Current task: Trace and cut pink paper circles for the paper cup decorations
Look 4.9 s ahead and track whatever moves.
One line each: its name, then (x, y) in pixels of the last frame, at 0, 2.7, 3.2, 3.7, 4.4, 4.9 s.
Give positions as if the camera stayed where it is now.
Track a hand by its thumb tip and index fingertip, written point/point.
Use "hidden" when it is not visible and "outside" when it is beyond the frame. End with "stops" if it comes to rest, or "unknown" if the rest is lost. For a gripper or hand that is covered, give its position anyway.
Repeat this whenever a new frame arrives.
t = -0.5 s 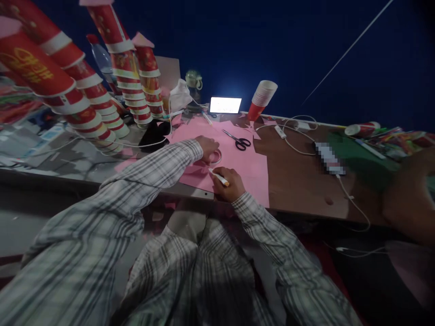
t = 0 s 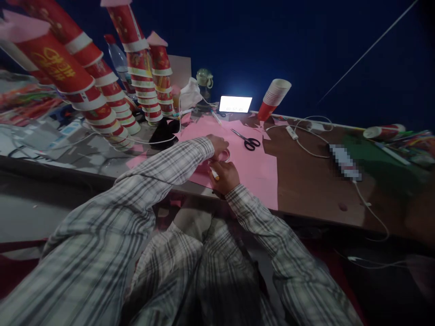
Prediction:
white marker pen with orange end: (213, 172) hidden (250, 135) (248, 140) (243, 147) (243, 147)
metal ring bangle: (222, 155) hidden (223, 156) (203, 120) (196, 129) (196, 131)
left hand: (218, 161)/(224, 148) (218, 156)/(226, 157) (218, 161)/(225, 156) (201, 130)/(203, 131) (207, 143)/(209, 140) (202, 139)/(204, 133)
right hand: (209, 170)/(208, 167) (217, 133)/(222, 136) (245, 134)/(246, 138) (245, 143)/(244, 138) (241, 154)/(238, 142) (240, 153)/(237, 143)

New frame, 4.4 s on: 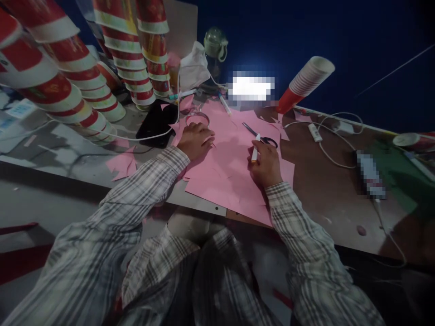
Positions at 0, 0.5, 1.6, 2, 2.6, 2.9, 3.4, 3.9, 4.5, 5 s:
white marker pen with orange end: (256, 149) (256, 149) (259, 147) (257, 147) (244, 151) (246, 152) (244, 152) (243, 152) (239, 152) (239, 152)
metal ring bangle: (198, 120) (198, 123) (232, 157) (231, 157) (231, 160) (232, 161) (230, 161) (229, 162) stops
left hand: (211, 140)/(213, 136) (205, 134)/(208, 126) (224, 159)/(228, 155) (223, 172)/(227, 143) (217, 171)/(224, 141) (215, 170)/(223, 141) (213, 170)/(222, 140) stops
right hand: (252, 157)/(250, 142) (251, 156)/(249, 143) (252, 153)/(251, 140) (248, 155)/(250, 139) (231, 175)/(235, 146) (234, 174)/(238, 146) (232, 174)/(237, 143) (231, 174)/(237, 142) (226, 177)/(234, 143) (226, 178)/(234, 144)

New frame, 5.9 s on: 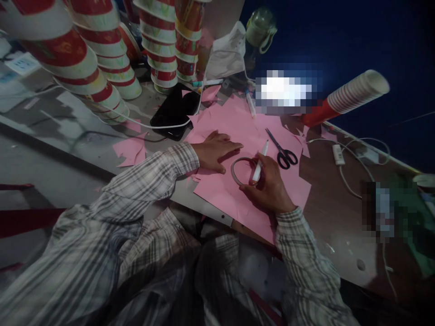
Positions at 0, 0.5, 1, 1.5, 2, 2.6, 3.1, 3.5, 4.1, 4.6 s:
white marker pen with orange end: (260, 162) (260, 162) (273, 160) (272, 161) (262, 162) (261, 163) (261, 162) (268, 160) (306, 155) (319, 160)
left hand: (224, 174)/(243, 146) (224, 174)/(243, 146) (225, 173)/(242, 145) (227, 173)/(242, 145) (225, 173)/(241, 146) (224, 173)/(242, 147) (225, 174)/(244, 147) (225, 173)/(242, 146) (242, 182)/(250, 151) (253, 213)/(260, 182)
right hand: (239, 186)/(255, 153) (240, 185)/(254, 153) (250, 185)/(271, 147) (252, 183)/(269, 148) (245, 184)/(256, 152) (243, 186)/(255, 152) (244, 185)/(255, 152) (251, 183)/(267, 148) (311, 163)/(301, 147) (350, 167)/(310, 154)

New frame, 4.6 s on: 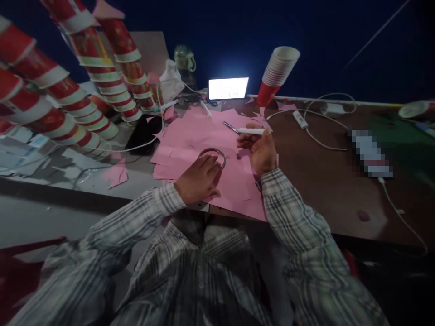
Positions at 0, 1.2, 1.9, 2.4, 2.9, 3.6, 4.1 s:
white marker pen with orange end: (253, 131) (194, 142) (245, 131) (232, 143) (233, 144) (239, 139) hidden
left hand: (225, 196)/(224, 167) (240, 185)/(224, 155) (203, 168)/(209, 143) (207, 172)/(213, 149) stops
right hand: (272, 127)/(248, 129) (188, 140)/(193, 146) (241, 129)/(238, 130) (226, 143)/(227, 140) (227, 145)/(226, 141) (232, 141)/(232, 135) unknown

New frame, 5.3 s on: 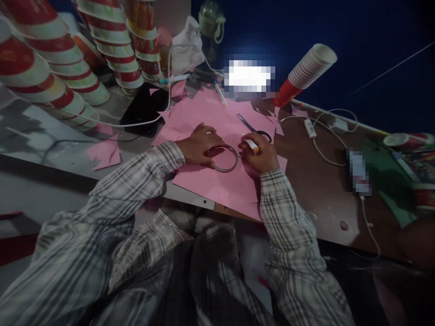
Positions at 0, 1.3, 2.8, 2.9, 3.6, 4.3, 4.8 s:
white marker pen with orange end: (250, 144) (249, 144) (236, 147) (235, 147) (244, 143) (211, 152) (210, 152)
metal ring bangle: (224, 158) (224, 158) (222, 155) (220, 156) (221, 159) (217, 165) (217, 166)
left hand: (218, 168)/(227, 147) (218, 166)/(227, 146) (227, 179)/(234, 160) (234, 189)/(236, 161) (250, 194)/(237, 159) (249, 190)/(238, 162) (249, 191)/(238, 162)
right hand: (243, 145)/(241, 139) (243, 145)/(241, 140) (229, 162)/(227, 142) (232, 160)/(228, 143) (237, 150)/(233, 137) (207, 158)/(206, 156) (207, 158)/(207, 159)

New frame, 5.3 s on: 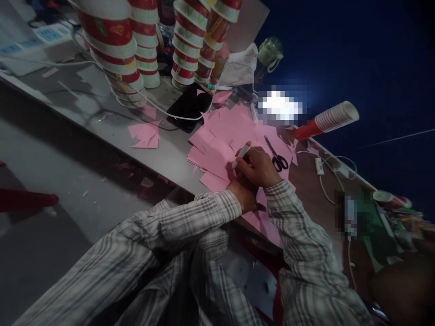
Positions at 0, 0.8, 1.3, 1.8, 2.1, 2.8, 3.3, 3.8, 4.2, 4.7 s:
white marker pen with orange end: (241, 156) (271, 150) (302, 166) (309, 183) (307, 183) (301, 183) (267, 205) (247, 197) (249, 197) (313, 201)
metal ring bangle: (240, 173) (244, 169) (245, 169) (246, 169) (247, 169) (247, 169) (247, 169) (246, 168) (246, 168) (257, 161)
left hand: (265, 207)/(259, 176) (265, 210)/(260, 175) (261, 182)/(263, 168) unknown
right hand: (237, 159)/(237, 161) (266, 149)/(267, 152) (300, 164)/(294, 164) (303, 180)/(297, 179) (301, 180)/(296, 178) (296, 181)/(292, 177) (258, 204)/(255, 198) (242, 197)/(239, 190) (243, 195)/(241, 190) (298, 199)/(305, 187)

